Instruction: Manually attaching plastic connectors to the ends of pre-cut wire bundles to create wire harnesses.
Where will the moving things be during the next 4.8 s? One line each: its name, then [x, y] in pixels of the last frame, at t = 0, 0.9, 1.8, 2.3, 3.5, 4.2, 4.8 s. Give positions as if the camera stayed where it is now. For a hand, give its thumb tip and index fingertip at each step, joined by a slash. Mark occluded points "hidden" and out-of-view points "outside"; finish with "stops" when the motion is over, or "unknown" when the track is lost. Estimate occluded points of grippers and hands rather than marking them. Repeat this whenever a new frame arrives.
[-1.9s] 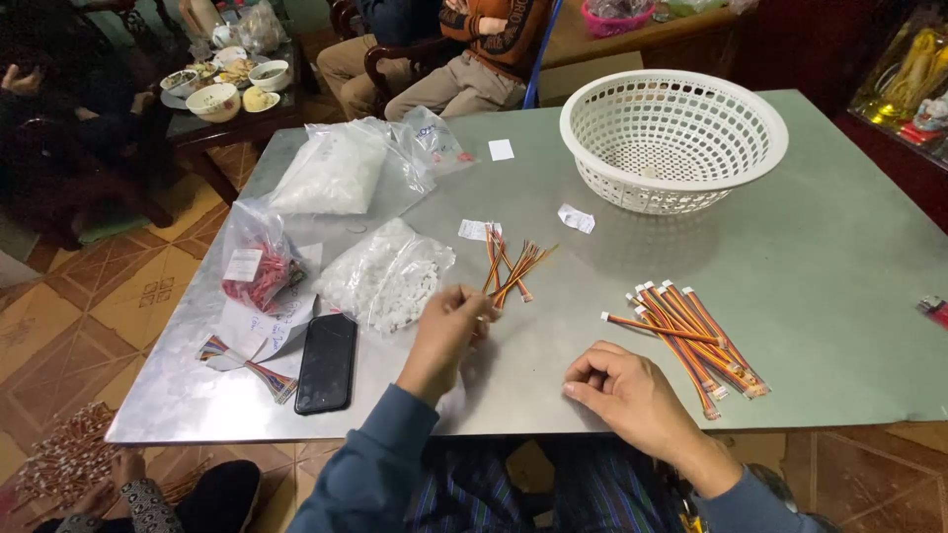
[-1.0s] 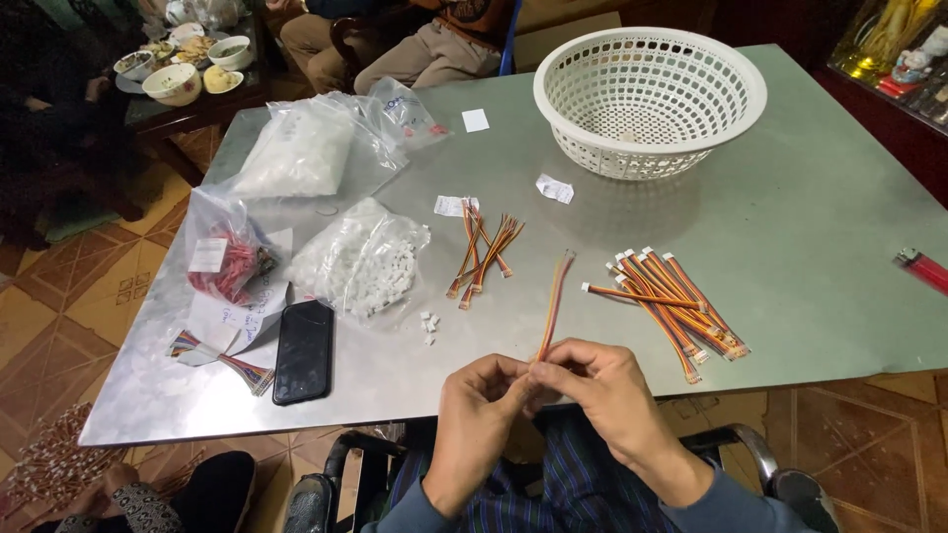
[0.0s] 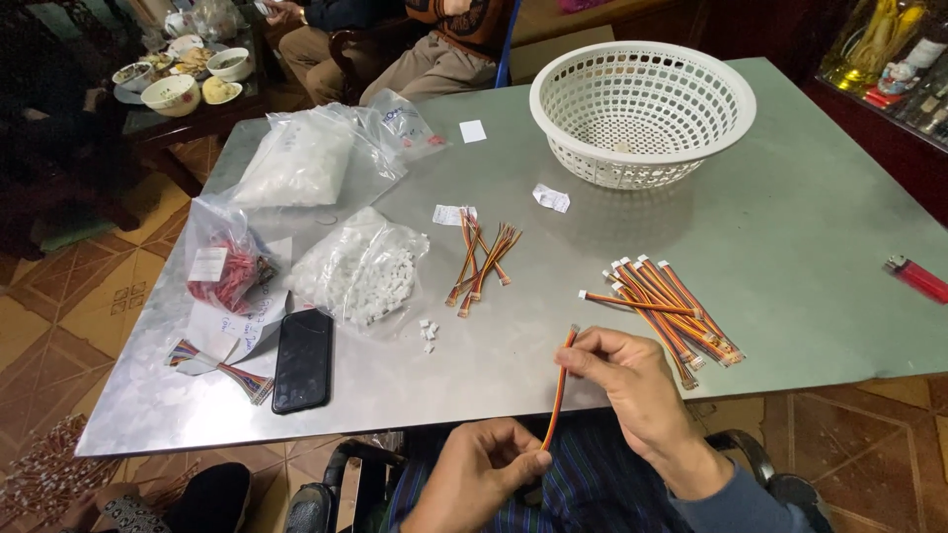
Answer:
multicolored wire bundle: [560, 391] [530, 386] [545, 364] [542, 368] [542, 379] stops
small white plastic connector: hidden hidden hidden [512, 360] [527, 374] stops
left hand: [552, 455]/[539, 466] [522, 371]/[518, 386] [439, 354]/[438, 353] [504, 353]/[513, 354] [525, 372]/[531, 366] [520, 366]/[527, 363] [524, 361]/[528, 375]
right hand: [558, 355]/[565, 367] [529, 393]/[533, 400] [547, 368]/[549, 379] [542, 371]/[541, 381] [545, 375]/[545, 389] [537, 374]/[537, 391] [534, 377]/[532, 391]

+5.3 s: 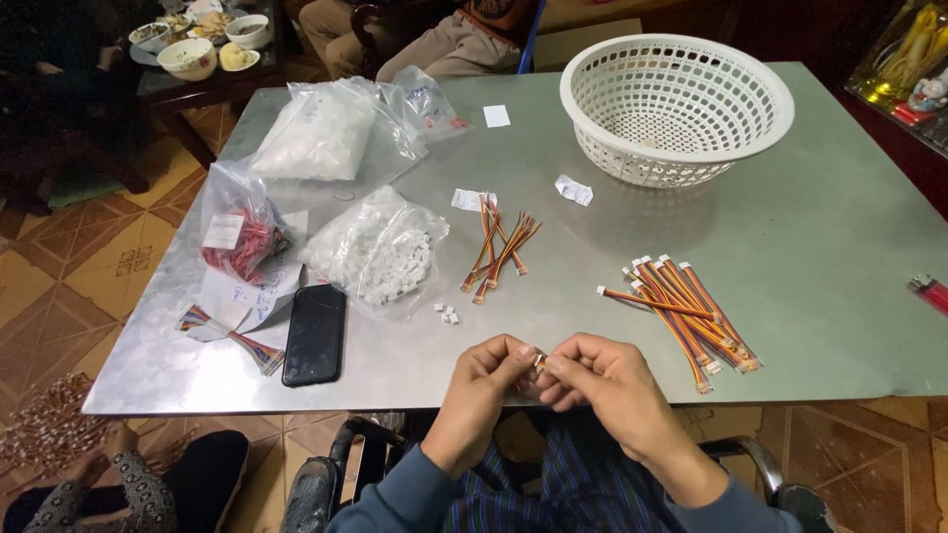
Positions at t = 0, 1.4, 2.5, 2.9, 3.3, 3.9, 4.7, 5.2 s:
multicolored wire bundle: [545, 366] [554, 361] [679, 342] stops
multicolored wire bundle: hidden hidden [586, 283] [578, 303] [564, 342] [545, 420] [567, 441] [532, 368]
small white plastic connector: [539, 358] [545, 355] [642, 295] stops
left hand: [533, 349]/[534, 373] [542, 336]/[541, 357] [559, 340]/[543, 317] [553, 369]/[531, 344] [551, 400]/[532, 377] [538, 379]/[529, 375] [553, 373]/[538, 383] [524, 357]/[517, 371]
right hand: [547, 360]/[545, 377] [553, 360]/[554, 370] [555, 335]/[555, 340] [548, 354]/[558, 367] [555, 349]/[556, 354] [535, 377]/[545, 390] [534, 392]/[565, 410] [529, 372]/[528, 384]

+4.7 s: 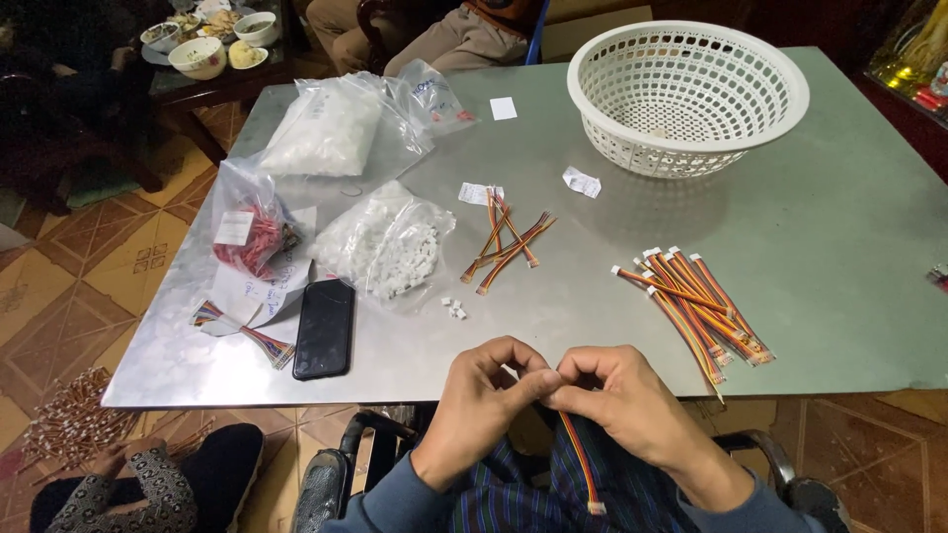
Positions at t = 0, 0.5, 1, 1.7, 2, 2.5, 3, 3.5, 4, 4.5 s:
multicolored wire bundle: [575, 441] [538, 367] [594, 378] [561, 354] [554, 357] [560, 360] [560, 363] [557, 360] [554, 361] [549, 361]
left hand: [560, 372]/[545, 383] [531, 356]/[524, 370] [463, 313]/[466, 312] [534, 341]/[539, 339] [535, 342]/[549, 341] [542, 345]/[555, 346] [544, 357]/[556, 349] [542, 350]/[552, 345] [538, 352]/[552, 350] [542, 346]/[546, 357]
right hand: [541, 392]/[573, 409] [536, 371]/[535, 383] [562, 354]/[562, 362] [564, 356]/[561, 367] [559, 360]/[558, 369] [566, 361]/[562, 374] [560, 362]/[565, 377] [555, 361]/[557, 376] [555, 363]/[549, 374] [550, 362]/[544, 371]

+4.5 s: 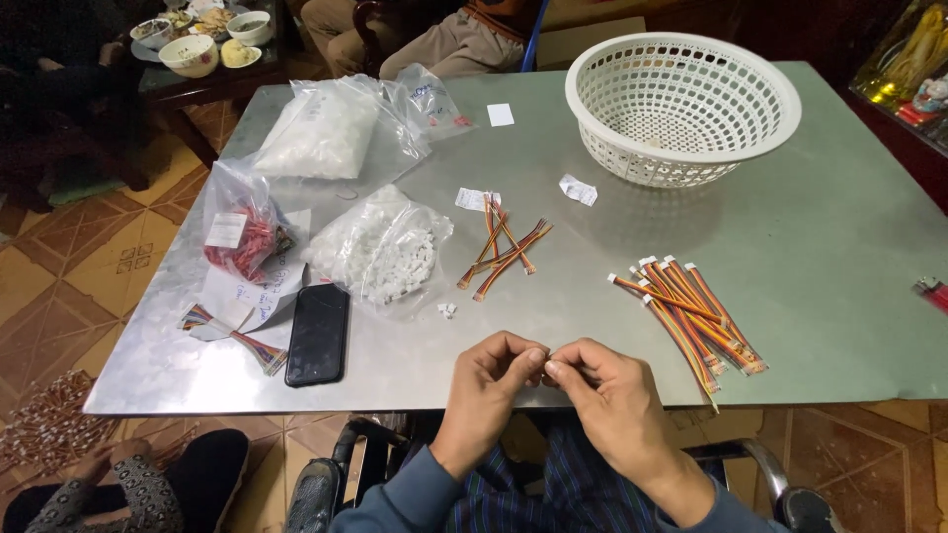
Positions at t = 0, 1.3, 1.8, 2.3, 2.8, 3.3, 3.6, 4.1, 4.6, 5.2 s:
multicolored wire bundle: [548, 366] [572, 337] [646, 327] stops
multicolored wire bundle: [501, 269] [501, 269] [515, 248] [567, 278] [578, 312] [564, 374] [559, 417] [576, 469] [539, 369] [568, 353]
small white plastic connector: [547, 355] [556, 325] [613, 278] stops
left hand: [541, 351]/[544, 362] [528, 328]/[527, 328] [476, 284]/[492, 285] [541, 335]/[531, 298] [560, 374]/[553, 341] [543, 433]/[541, 394] [538, 395]/[530, 368] [558, 387]/[546, 399] [529, 352]/[521, 380] [459, 305]/[452, 307]
right hand: [548, 367]/[542, 375] [567, 334]/[567, 345] [606, 325]/[606, 311] [562, 339]/[555, 332] [552, 353]/[556, 365] [568, 343]/[569, 348] [545, 369]/[564, 384] [539, 409]/[561, 422] [536, 373]/[530, 380] [566, 356]/[568, 369]

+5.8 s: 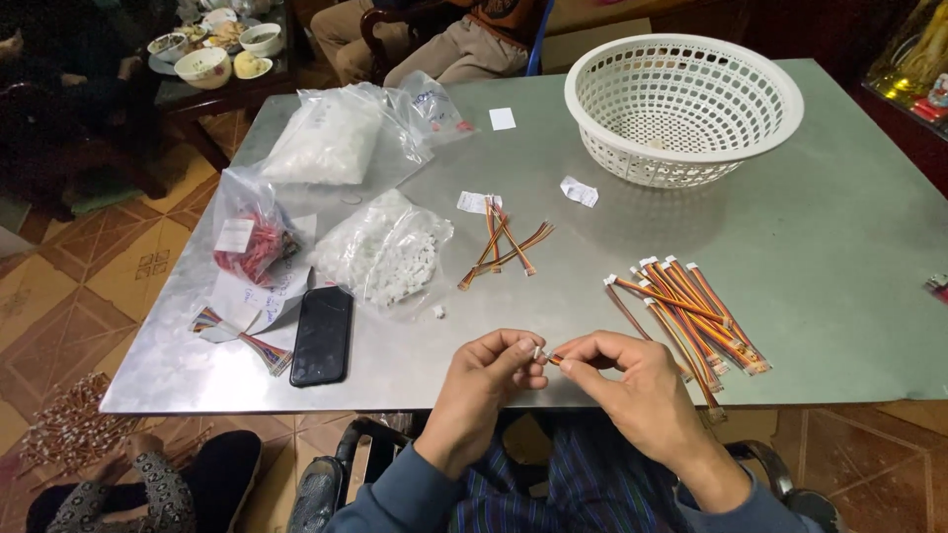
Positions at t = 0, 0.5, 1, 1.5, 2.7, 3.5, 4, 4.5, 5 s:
multicolored wire bundle: [560, 361] [558, 363] [559, 363] [562, 367] [557, 362] [548, 361] [547, 362] [572, 387] [579, 397]
left hand: [532, 342]/[544, 347] [540, 344]/[552, 349] [545, 344]/[552, 351] [542, 363]/[554, 354] [544, 354]/[553, 348] [534, 343]/[535, 366] stops
right hand: [564, 362]/[561, 376] [564, 364]/[562, 382] [570, 365]/[568, 382] [570, 368]/[573, 388] [559, 361]/[560, 380] [545, 369]/[550, 375] stops

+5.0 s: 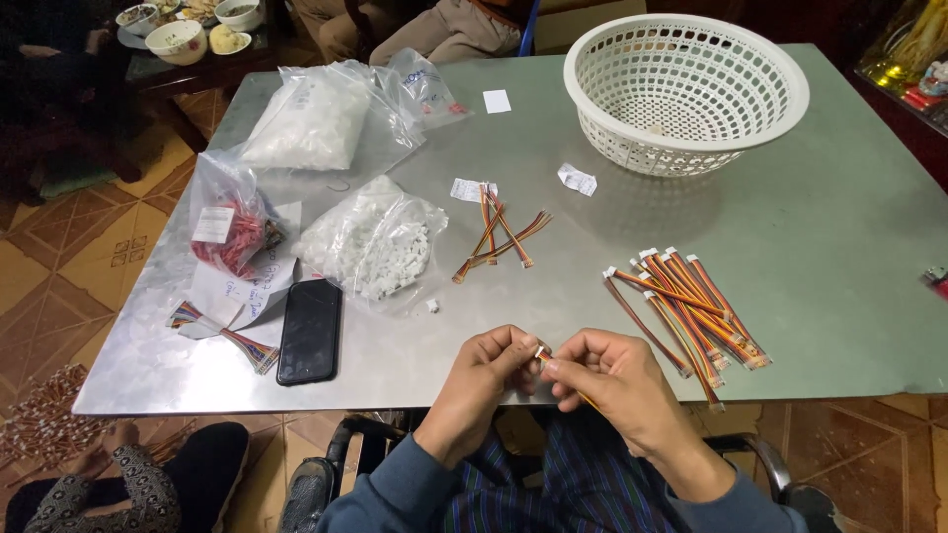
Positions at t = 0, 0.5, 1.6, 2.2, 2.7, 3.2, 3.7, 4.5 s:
multicolored wire bundle: [582, 394] [587, 406] [586, 397] [579, 402] [572, 410] [590, 410] stops
left hand: [536, 338]/[537, 362] [537, 342]/[537, 362] [532, 332]/[548, 328] [548, 351]/[554, 337] [548, 351]/[555, 334] [547, 351]/[555, 333] [550, 352]/[556, 339] [552, 358]/[559, 343]
right hand: [544, 364]/[549, 376] [548, 364]/[547, 379] [555, 357]/[554, 374] [553, 358]/[560, 381] [547, 368]/[557, 379] [548, 367]/[559, 381] [551, 370]/[565, 386] [552, 367]/[565, 387]

